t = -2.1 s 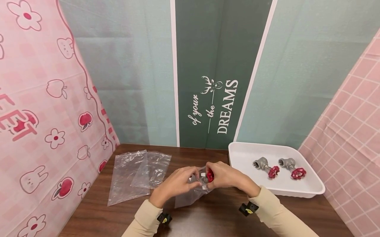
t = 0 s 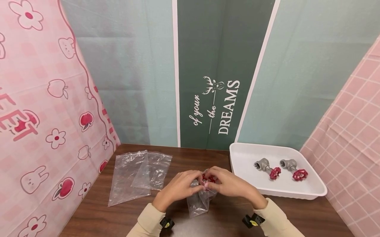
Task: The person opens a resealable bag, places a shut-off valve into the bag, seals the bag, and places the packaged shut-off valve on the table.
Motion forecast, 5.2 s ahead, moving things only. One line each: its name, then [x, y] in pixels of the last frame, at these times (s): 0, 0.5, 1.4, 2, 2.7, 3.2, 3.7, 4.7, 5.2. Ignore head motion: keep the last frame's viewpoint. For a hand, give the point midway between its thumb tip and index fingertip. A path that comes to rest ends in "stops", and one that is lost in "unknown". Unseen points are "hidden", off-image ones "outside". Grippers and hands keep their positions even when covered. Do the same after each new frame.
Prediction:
shut-off valve with red handwheel: [207, 182] [207, 184] [208, 184] [207, 182] [207, 183] [207, 186] [207, 188] [210, 195] [209, 188]
clear resealable bag: [200, 196] [200, 197] [203, 196] [204, 196] [207, 195] [207, 195] [208, 193] [209, 189] [209, 183]
left hand: [207, 188] [207, 179] [208, 175] [203, 180] [202, 179] [201, 179] [200, 177] [202, 173] [201, 173]
right hand: [208, 185] [210, 188] [213, 188] [217, 183] [223, 182] [224, 179] [224, 177] [228, 173] [229, 174]

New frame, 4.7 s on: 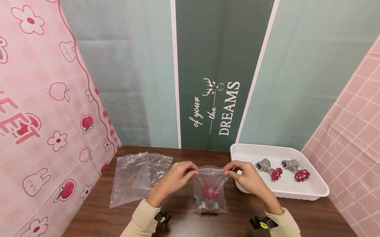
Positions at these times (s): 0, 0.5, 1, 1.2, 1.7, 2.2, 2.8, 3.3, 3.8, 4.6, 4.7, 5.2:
shut-off valve with red handwheel: [210, 196] [209, 189] stops
right hand: [229, 174] [230, 175] [229, 174] [228, 173] [212, 170] [207, 172] [202, 173] [202, 173] [203, 173] [208, 173] stops

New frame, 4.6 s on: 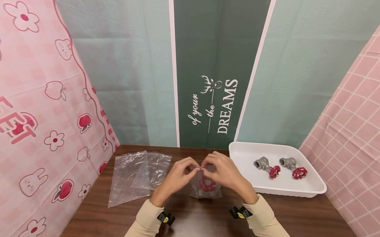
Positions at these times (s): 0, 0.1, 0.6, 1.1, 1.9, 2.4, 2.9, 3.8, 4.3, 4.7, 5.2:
shut-off valve with red handwheel: [207, 186] [207, 186] [207, 187] [203, 186] [202, 186] [199, 186] stops
clear resealable bag: [205, 184] [206, 184] [205, 184] [202, 183] [201, 183] [199, 184] stops
right hand: [207, 171] [207, 171] [206, 171] [208, 172] [208, 173] [211, 173] [209, 173] [213, 174] [214, 174] stops

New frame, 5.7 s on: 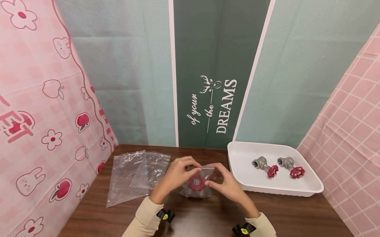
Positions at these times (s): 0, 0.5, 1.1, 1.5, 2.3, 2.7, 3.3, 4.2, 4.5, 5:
shut-off valve with red handwheel: [197, 185] [196, 184] [196, 183] [196, 183] [197, 183] [198, 181] [206, 176] [208, 170] stops
clear resealable bag: [197, 182] [196, 181] [196, 180] [196, 180] [196, 180] [197, 177] [207, 168] [209, 163] [209, 164] [207, 166]
left hand: [205, 171] [201, 167] [190, 170] [194, 183] [197, 183] [198, 179] [205, 170] [207, 165] stops
right hand: [209, 177] [204, 183] [204, 182] [204, 183] [204, 183] [206, 180] [215, 173] [218, 167] stops

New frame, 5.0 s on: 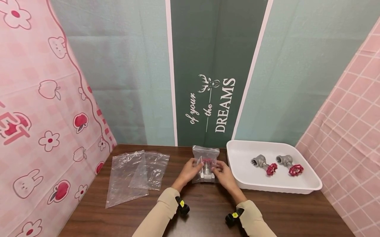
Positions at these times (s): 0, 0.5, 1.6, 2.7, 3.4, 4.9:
left hand: [204, 164] [203, 164] [183, 161] [148, 163] [137, 165] [141, 165]
right hand: [218, 167] [218, 168] [212, 168] [186, 172] [175, 169] [169, 170]

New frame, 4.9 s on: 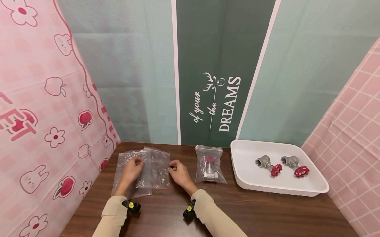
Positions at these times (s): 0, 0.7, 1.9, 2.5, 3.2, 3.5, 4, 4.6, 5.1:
clear resealable bag: [154, 169] [156, 168] [169, 169] [180, 168] [193, 169] [199, 170] [207, 174] [210, 173] [210, 172]
left hand: [145, 163] [148, 160] [159, 160] [170, 160] [183, 162] [189, 163] [196, 166] stops
right hand: [172, 168] [174, 165] [186, 164] [198, 165] [213, 165] [218, 169] [227, 169] [232, 166] [232, 165]

